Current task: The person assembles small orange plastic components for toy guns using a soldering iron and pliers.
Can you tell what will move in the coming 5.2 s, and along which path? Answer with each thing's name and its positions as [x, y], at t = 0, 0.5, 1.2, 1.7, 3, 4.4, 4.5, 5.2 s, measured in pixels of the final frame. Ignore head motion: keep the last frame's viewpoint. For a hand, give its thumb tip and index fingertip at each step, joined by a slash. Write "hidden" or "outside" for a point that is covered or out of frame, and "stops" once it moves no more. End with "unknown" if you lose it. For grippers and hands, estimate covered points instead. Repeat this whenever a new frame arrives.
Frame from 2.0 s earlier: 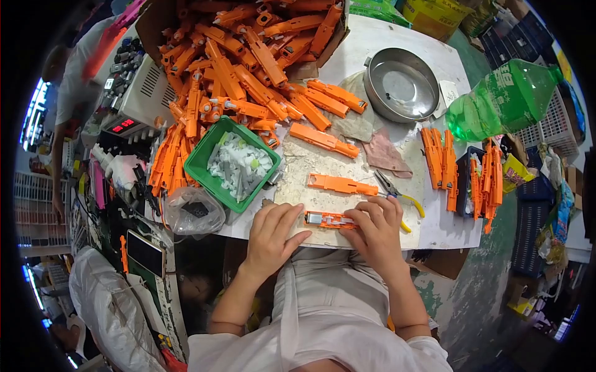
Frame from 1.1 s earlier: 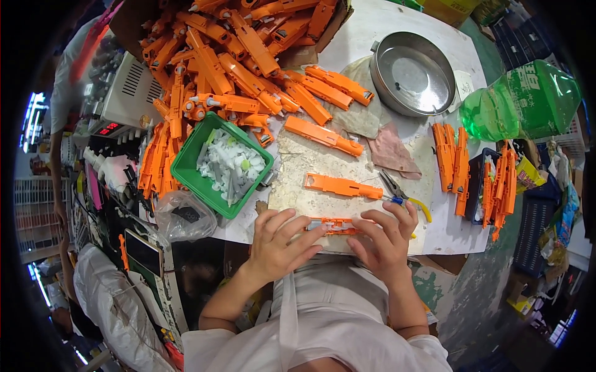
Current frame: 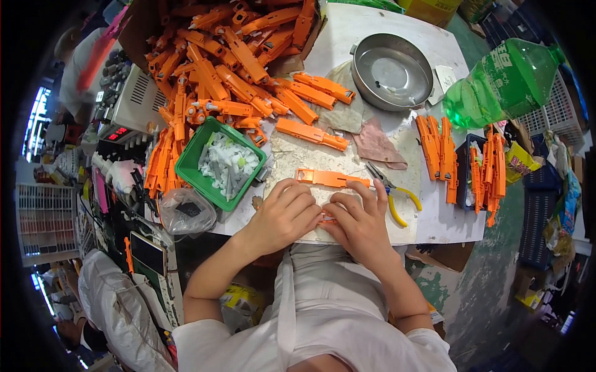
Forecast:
left hand: [314, 218]/[315, 210] [331, 237]/[332, 232] [476, 147]/[474, 141] [401, 168]/[403, 153] [211, 171]/[208, 174] [321, 262]/[331, 261] [321, 262]/[332, 261] [317, 258]/[327, 266]
right hand: [323, 226]/[327, 210] [340, 243]/[346, 229] [469, 246]/[467, 246] [465, 247]/[462, 247] [414, 201]/[416, 202] [344, 263]/[342, 259] [344, 263]/[343, 259] [333, 252]/[330, 249]

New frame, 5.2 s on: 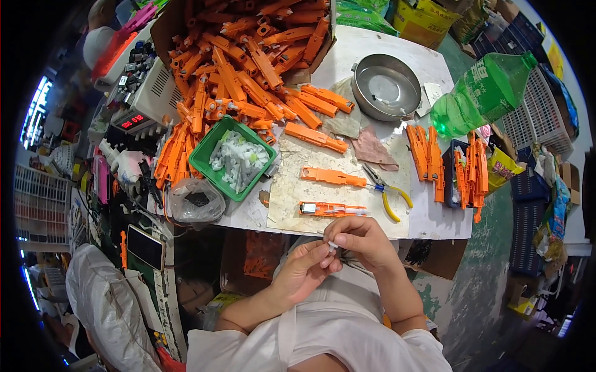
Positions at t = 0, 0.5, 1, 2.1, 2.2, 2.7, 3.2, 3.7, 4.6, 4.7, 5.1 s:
left hand: [319, 247]/[328, 254] [315, 238]/[324, 242] [306, 235]/[304, 218] [319, 239]/[323, 217] [321, 238]/[325, 217] [321, 239]/[325, 219] [321, 238]/[331, 222] [307, 230]/[309, 208] [306, 219]/[305, 204] stops
right hand: [334, 240]/[331, 238] [330, 239]/[335, 230] [327, 213]/[330, 207] [337, 225]/[338, 207] [334, 224]/[335, 206] [333, 223]/[332, 207] [338, 225]/[339, 210] [332, 226]/[335, 206] [320, 219]/[323, 204] stops

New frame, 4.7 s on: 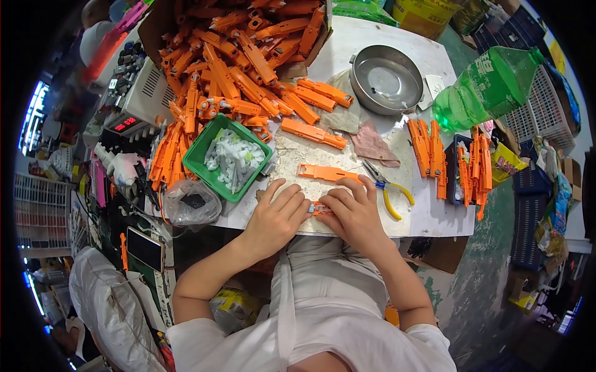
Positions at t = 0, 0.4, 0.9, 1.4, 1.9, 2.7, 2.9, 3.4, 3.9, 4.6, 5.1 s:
orange plastic housing cover: [330, 173] [330, 173] [330, 173] [330, 173] [330, 173] [330, 173] [330, 173] [330, 173] [330, 174] [326, 208] [329, 209]
small gray motor assembly: [311, 208] [310, 206] [310, 207] [306, 216] [314, 229] [306, 208] [307, 206] [306, 207] [308, 208] hidden hidden
left hand: [305, 218]/[304, 204] [306, 217]/[305, 202] [307, 218]/[305, 203] [306, 227]/[304, 210] [313, 239]/[312, 221] [304, 218]/[303, 203] [305, 217]/[305, 202] [303, 215]/[303, 203] [304, 215]/[305, 200] [312, 226]/[299, 189] [307, 220]/[308, 204]
right hand: [320, 218]/[323, 202] [320, 217]/[322, 201] [320, 217]/[322, 201] [320, 225]/[323, 209] [320, 233]/[327, 225] [329, 220]/[336, 201] [325, 219]/[330, 198] [324, 218]/[328, 202] [334, 201]/[335, 184] [335, 220]/[330, 200] [336, 223]/[333, 201]

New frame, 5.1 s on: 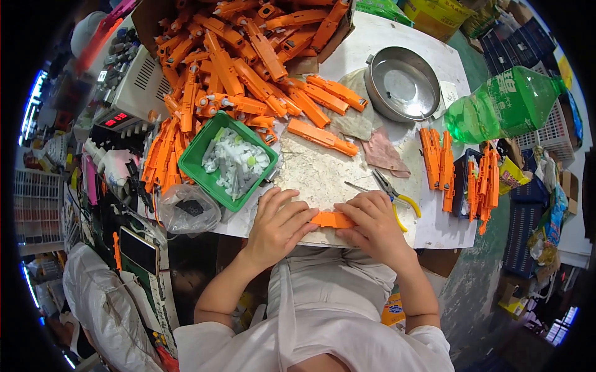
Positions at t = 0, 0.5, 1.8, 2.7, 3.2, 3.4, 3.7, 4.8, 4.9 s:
orange plastic housing cover: [335, 219] [339, 221] [336, 218] [354, 238] [356, 242] [354, 242] [355, 247] [340, 236] [333, 232]
left hand: [310, 228]/[313, 212] [310, 228]/[313, 212] [324, 233]/[322, 202] [340, 245]/[338, 239] [344, 250]/[341, 244] [347, 250]/[344, 243] [342, 250]/[334, 251] [330, 253]/[347, 246] [326, 251]/[344, 243]
right hand: [341, 233]/[339, 210] [355, 234]/[357, 214] [441, 368]/[440, 363] outside unknown

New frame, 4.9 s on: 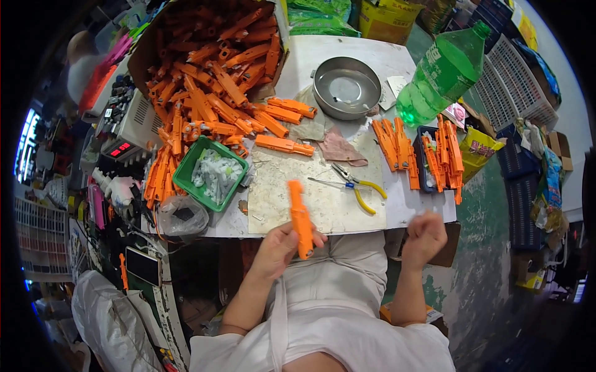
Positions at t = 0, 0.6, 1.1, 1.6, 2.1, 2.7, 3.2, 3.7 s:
orange plastic housing cover: [300, 219] [310, 220] [321, 217] [313, 207] [356, 144] [359, 132] stops
red and yellow power lead with connector: hidden hidden [401, 260] [342, 244] [369, 186] [370, 166] [368, 163] hidden
left hand: [295, 236]/[314, 230] [309, 234]/[324, 229] [326, 230]/[335, 224] [324, 221]/[328, 212] [327, 202]/[316, 174] [320, 200]/[321, 187] stops
right hand: [427, 217]/[411, 223] [388, 220]/[385, 216] [402, 249]/[401, 249] [317, 243]/[336, 233] [348, 176]/[359, 178] [353, 159]/[364, 165] [350, 156]/[362, 161] [352, 154]/[366, 159]

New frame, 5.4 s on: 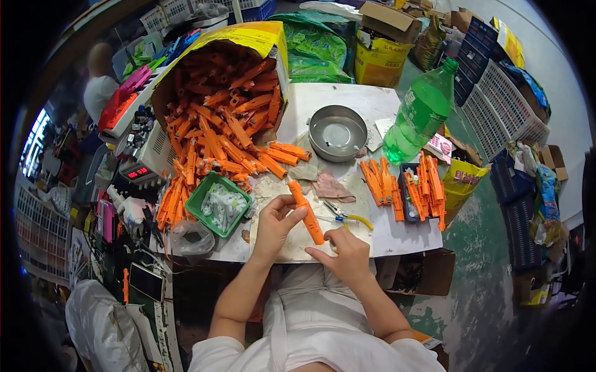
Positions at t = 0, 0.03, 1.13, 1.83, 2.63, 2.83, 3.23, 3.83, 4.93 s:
orange plastic housing cover: [306, 213] [306, 214] [298, 209] [295, 185] [263, 199] stops
large green plastic bottle: [421, 112] [421, 112] [421, 112] [427, 72] [389, 204] [388, 201] [390, 198] [390, 203] [391, 203]
left hand: [306, 211]/[303, 202] [305, 212]/[301, 202] [289, 227]/[286, 203] [303, 219]/[301, 197] [341, 236]/[331, 200] [320, 155]/[311, 137] [319, 118]/[320, 118] [317, 134]/[311, 121] [274, 236]/[269, 223]
right hand: [310, 248]/[328, 241] [307, 249]/[326, 242] [430, 168]/[457, 151] [433, 82]/[459, 60] [396, 199]/[400, 165] [393, 197]/[399, 161] [393, 187]/[398, 156] [393, 191]/[396, 161] [393, 191]/[398, 162]

